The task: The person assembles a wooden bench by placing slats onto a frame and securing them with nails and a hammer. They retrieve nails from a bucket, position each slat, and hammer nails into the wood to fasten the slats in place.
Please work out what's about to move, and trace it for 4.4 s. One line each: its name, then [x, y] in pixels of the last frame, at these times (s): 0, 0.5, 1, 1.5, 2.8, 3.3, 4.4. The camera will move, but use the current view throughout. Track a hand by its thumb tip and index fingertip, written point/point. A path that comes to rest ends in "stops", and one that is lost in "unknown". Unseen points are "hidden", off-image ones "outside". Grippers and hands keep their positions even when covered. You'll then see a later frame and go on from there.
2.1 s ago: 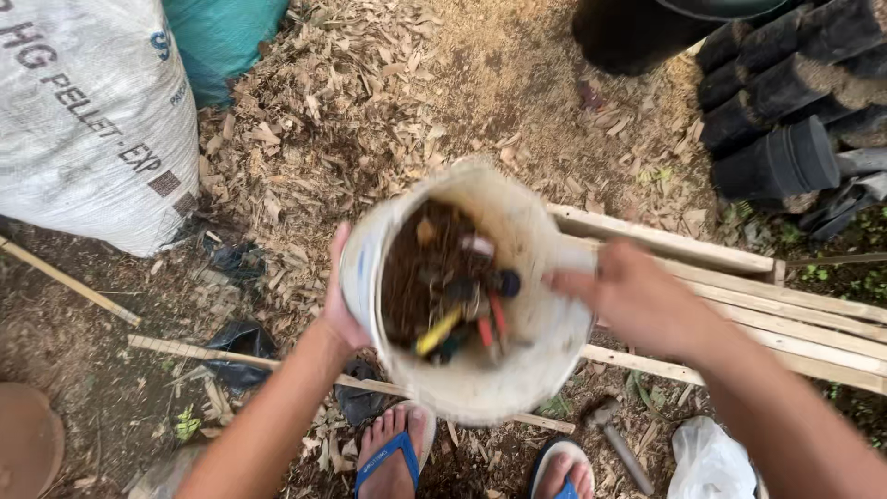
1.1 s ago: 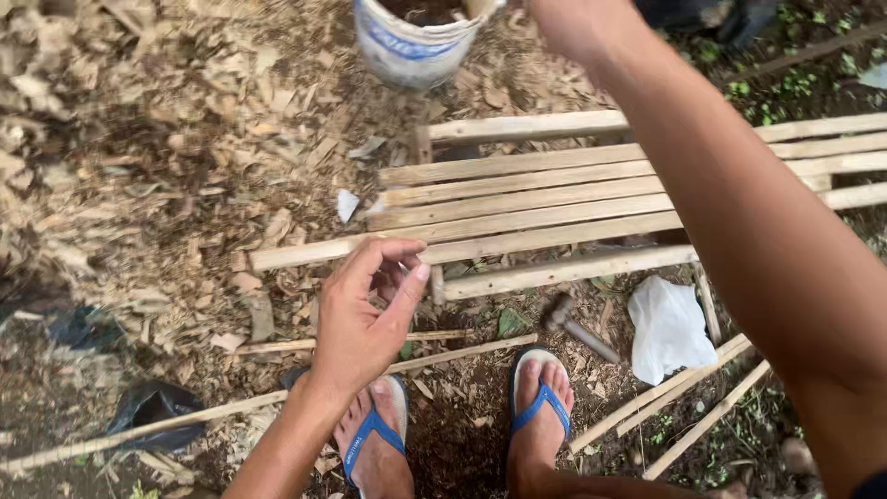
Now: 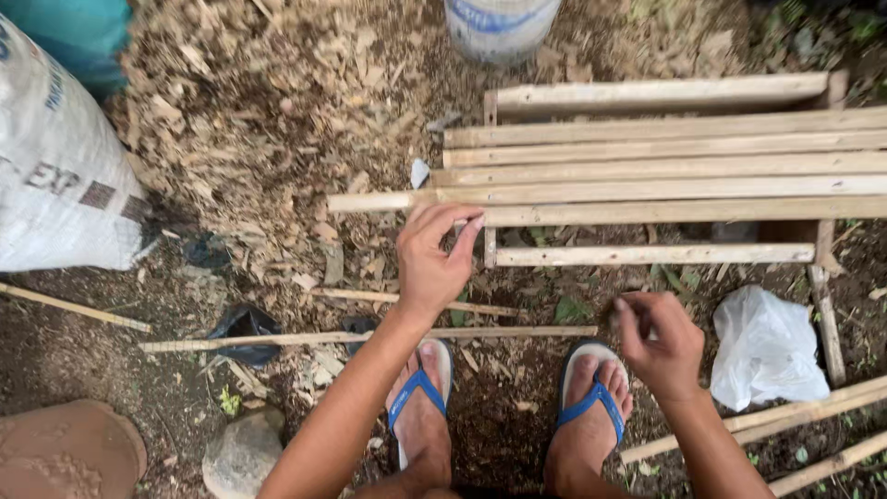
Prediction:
hammer: [626, 319] [639, 326] [648, 335] [582, 247] [589, 217] [554, 228] [544, 218]
left hand: [478, 221]/[480, 211] [490, 217]/[488, 210] [494, 216]/[490, 214] [489, 226]/[488, 221] [444, 225]/[414, 212] [442, 211]/[444, 209] [442, 205]/[446, 203]
right hand: [622, 304]/[628, 299] [636, 336]/[652, 324] [639, 342]/[658, 333] [586, 268]/[578, 242] [565, 254]/[565, 246] [542, 260]/[539, 233] [546, 255]/[546, 226]

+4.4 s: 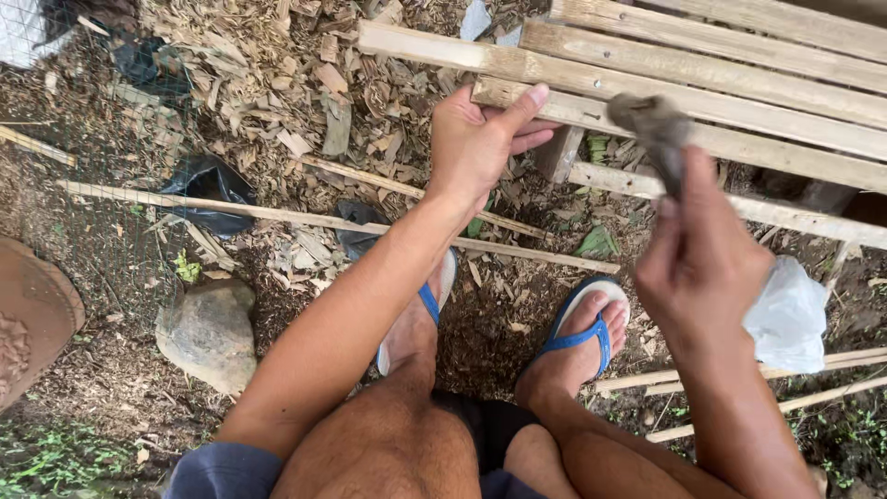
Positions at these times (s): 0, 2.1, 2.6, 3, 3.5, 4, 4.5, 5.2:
hammer: [663, 146] [665, 143] [751, 220] [622, 146] [617, 154] [608, 174] [537, 321] [539, 327]
long bamboo slat: [337, 223] [337, 223] [337, 223] [337, 223] [337, 223] [337, 223] [337, 223] [358, 220]
left hand: [537, 92]/[536, 90] [534, 103]/[528, 97] [534, 100]/[529, 95] [532, 94]/[529, 87] [531, 110]/[526, 103] [528, 114]/[526, 110] [522, 180]/[508, 167] [494, 274]/[498, 255]
right hand: [691, 209]/[709, 167] [710, 224]/[731, 188] [683, 222]/[711, 175] [678, 214]/[708, 162] [649, 230]/[669, 167] [635, 233]/[635, 176] [554, 340]/[561, 318] [614, 300]/[607, 287]

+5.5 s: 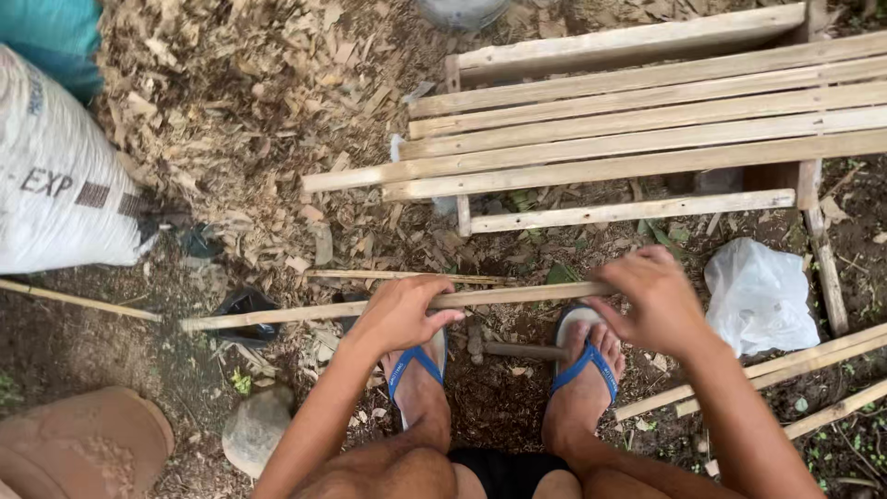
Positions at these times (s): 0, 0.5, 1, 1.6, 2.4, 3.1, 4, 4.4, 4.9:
long bamboo slat: [395, 305] [520, 65] [381, 209] [632, 220] [594, 190] [570, 196] [602, 191] [573, 192] [598, 184]
left hand: [460, 318]/[449, 286] [396, 177]/[398, 188] [338, 133]/[328, 96] [400, 240]/[396, 227] [452, 203]/[459, 211] [440, 193]/[442, 202] [438, 187]/[441, 194] [433, 184]/[437, 196] [437, 180]/[439, 188]
right hand: [585, 298]/[589, 281] [660, 267]/[698, 220] [590, 374]/[602, 286] [777, 239]/[785, 209] [784, 174]/[792, 163] [790, 185]/[797, 198] [781, 172]/[783, 189] [786, 177]/[786, 194] [779, 174]/[779, 180]

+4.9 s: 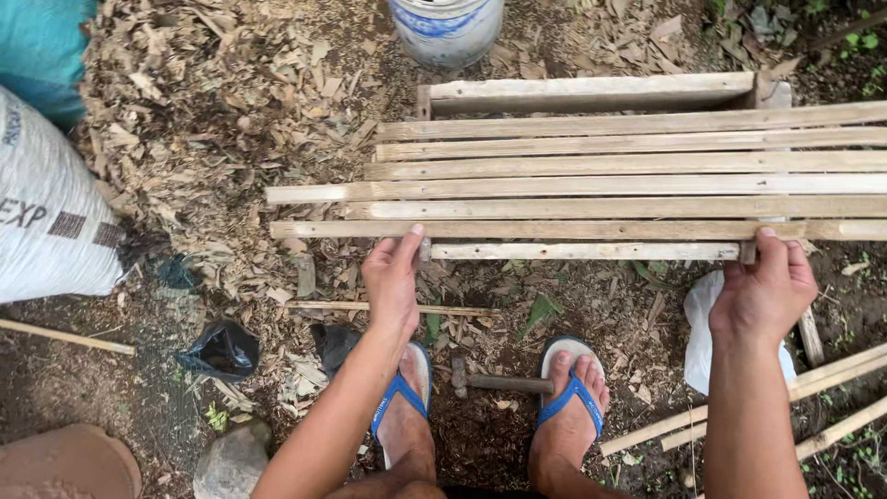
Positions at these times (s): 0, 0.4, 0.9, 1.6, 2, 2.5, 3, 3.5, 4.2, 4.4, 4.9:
long bamboo slat: [582, 229] [565, 228] [569, 227] [558, 231] [571, 232] [567, 233] [557, 234] [561, 230] [568, 238] [564, 241] [582, 245]
left hand: [415, 231]/[417, 239] [415, 229]/[415, 239] [409, 232]/[410, 237] [409, 233]/[410, 240] [409, 234]/[411, 238] [408, 234]/[407, 246] [407, 234]/[408, 240] [408, 233]/[412, 240] [406, 238]/[410, 249] [406, 241]/[410, 248] [395, 282]/[390, 272]
right hand: [766, 231]/[767, 237] [761, 228]/[759, 240] [757, 229]/[759, 247] [772, 231]/[772, 235] [774, 231]/[762, 239] [767, 237]/[762, 238] [771, 234]/[769, 238] [769, 229]/[764, 239] [772, 225]/[765, 242] [771, 232]/[760, 246] [725, 321]/[714, 319]

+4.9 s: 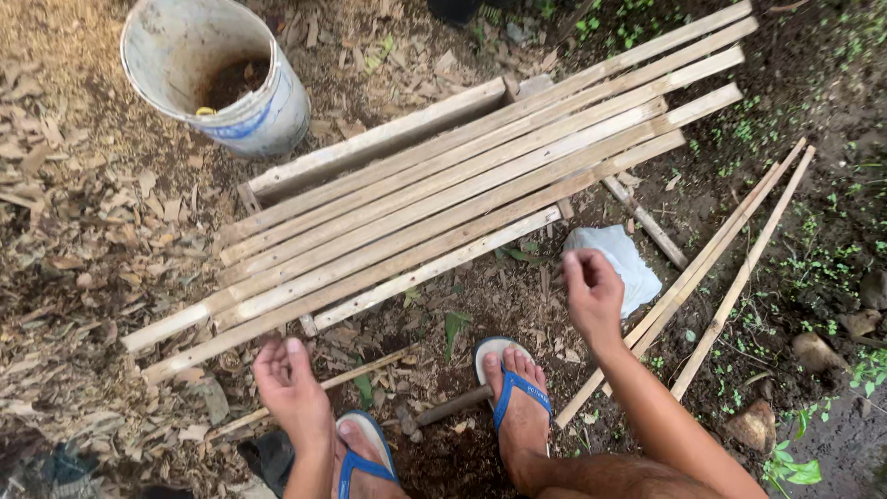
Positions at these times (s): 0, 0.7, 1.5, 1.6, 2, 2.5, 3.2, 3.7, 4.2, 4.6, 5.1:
hammer: [443, 409] [443, 409] [443, 409] [443, 409] hidden hidden [471, 358] [686, 172] [717, 144] [689, 148] [688, 146]
long bamboo slat: [420, 254] [420, 254] [420, 254] [420, 254] [420, 254] [420, 254] [420, 254] [432, 231] [430, 239] [408, 247] [406, 249]
small metal nail: hidden hidden hidden hidden [608, 298] [537, 277] hidden hidden hidden hidden hidden
left hand: [293, 347]/[287, 340] [370, 372]/[369, 365] [400, 408]/[397, 390] [407, 406]/[406, 385] [554, 340]/[577, 301] [520, 302]/[521, 284] [448, 237]/[446, 230] [477, 224]/[480, 211] [471, 227]/[475, 218] [444, 238]/[450, 228] [443, 240]/[447, 231]
right hand: [570, 256]/[565, 258] [611, 279]/[618, 281] [619, 288]/[625, 284] [636, 298]/[639, 286] [611, 307]/[612, 295] [541, 277]/[532, 271] [481, 369]/[482, 359] [645, 167]/[652, 179] [668, 132]/[692, 137] [639, 143]/[666, 139] [637, 141]/[665, 137]

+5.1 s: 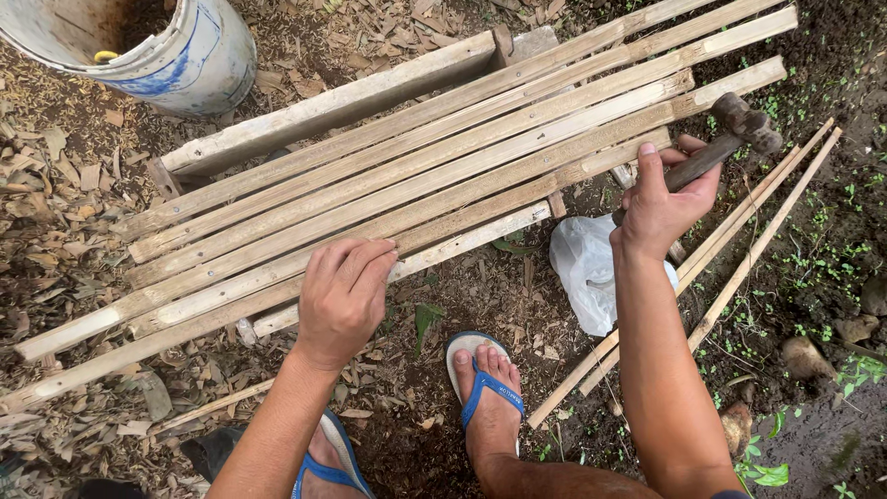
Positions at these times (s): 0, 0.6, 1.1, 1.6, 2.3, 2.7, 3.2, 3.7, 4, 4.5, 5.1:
hammer: [711, 152] [699, 161] [595, 167] [582, 161] [565, 154] [562, 152] [642, 139] [668, 136] [671, 127] [669, 122] [662, 141]
long bamboo slat: [344, 269] [351, 264] [360, 256] [364, 244] [385, 237] [329, 262] [338, 257] [359, 257] [369, 248] [382, 244] [367, 261]
left hand: [387, 264]/[391, 255] [385, 260]/[391, 251] [385, 255]/[390, 246] [386, 249]/[387, 234] [382, 254]/[385, 233] [379, 249]/[384, 237] [386, 246]/[391, 236] [489, 214]/[492, 207] [571, 156]/[573, 146] [569, 152]/[567, 147] [564, 162]/[563, 154]
right hand: [647, 142]/[683, 139] [657, 151]/[673, 151] [555, 183]/[574, 168] [552, 172]/[565, 159] [549, 173]/[562, 167] [539, 175]/[553, 162] [584, 161]/[612, 169] [590, 158]/[618, 167] [589, 155]/[617, 161] [590, 155]/[620, 161] [591, 165]/[612, 177]

